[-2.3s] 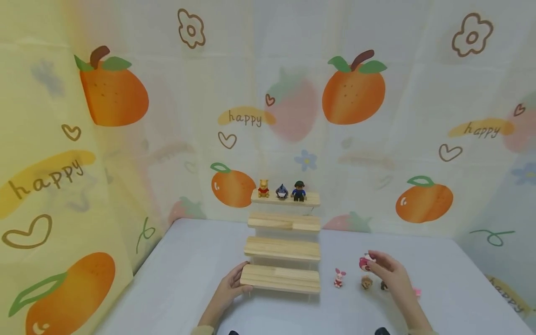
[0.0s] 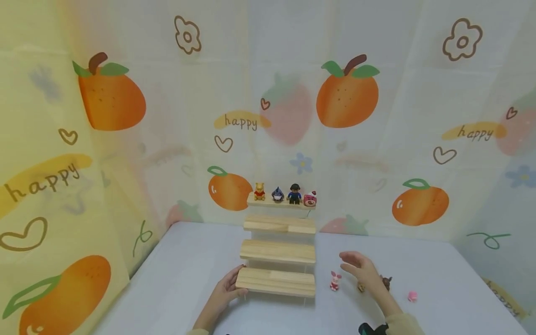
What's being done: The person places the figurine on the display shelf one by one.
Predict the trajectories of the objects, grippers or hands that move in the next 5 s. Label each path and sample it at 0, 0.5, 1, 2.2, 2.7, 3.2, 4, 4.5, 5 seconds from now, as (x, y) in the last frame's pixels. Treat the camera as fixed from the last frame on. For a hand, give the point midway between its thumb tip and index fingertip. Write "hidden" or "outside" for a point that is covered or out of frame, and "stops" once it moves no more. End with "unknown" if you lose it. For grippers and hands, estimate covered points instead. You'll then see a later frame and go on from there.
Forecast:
Piglet figurine: (335, 281) (335, 280) (331, 265) (278, 222) (268, 221) (258, 219) stops
right hand: (334, 257) (328, 277) (323, 259) (275, 215) (264, 215) (254, 215) (260, 219) (294, 232) (341, 242)

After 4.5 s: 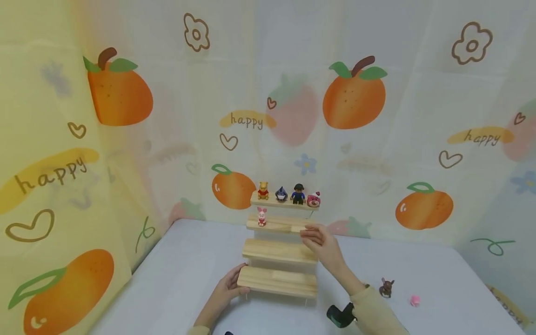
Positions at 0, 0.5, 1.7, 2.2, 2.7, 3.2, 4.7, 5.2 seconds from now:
small tan animal figurine: (365, 289) (365, 289) (353, 274) (326, 245) (299, 229) (287, 224) (278, 221) (278, 221)
right hand: (298, 232) (345, 243) (347, 267) (320, 239) (296, 223) (282, 218) (360, 255) unknown

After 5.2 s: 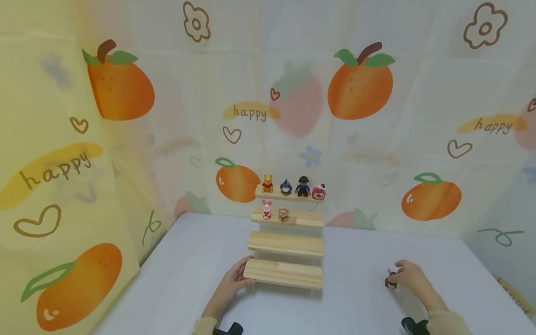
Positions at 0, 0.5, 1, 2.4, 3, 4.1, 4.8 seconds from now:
dark brown deer figurine: (390, 279) (388, 278) (387, 277) (354, 237) (328, 222) (304, 215) (304, 213)

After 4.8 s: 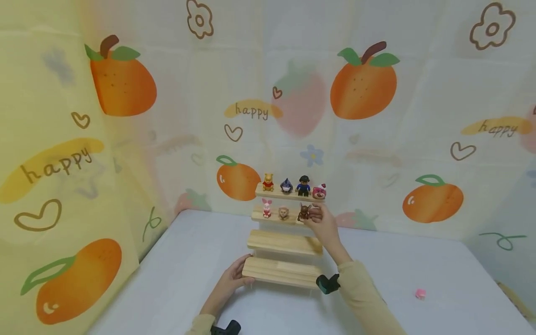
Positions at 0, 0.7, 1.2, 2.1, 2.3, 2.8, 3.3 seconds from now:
tiny light pink figurine: (420, 293) hidden hidden (403, 272) (386, 252) (352, 223) (324, 219)
right hand: (304, 211) (365, 237) unknown

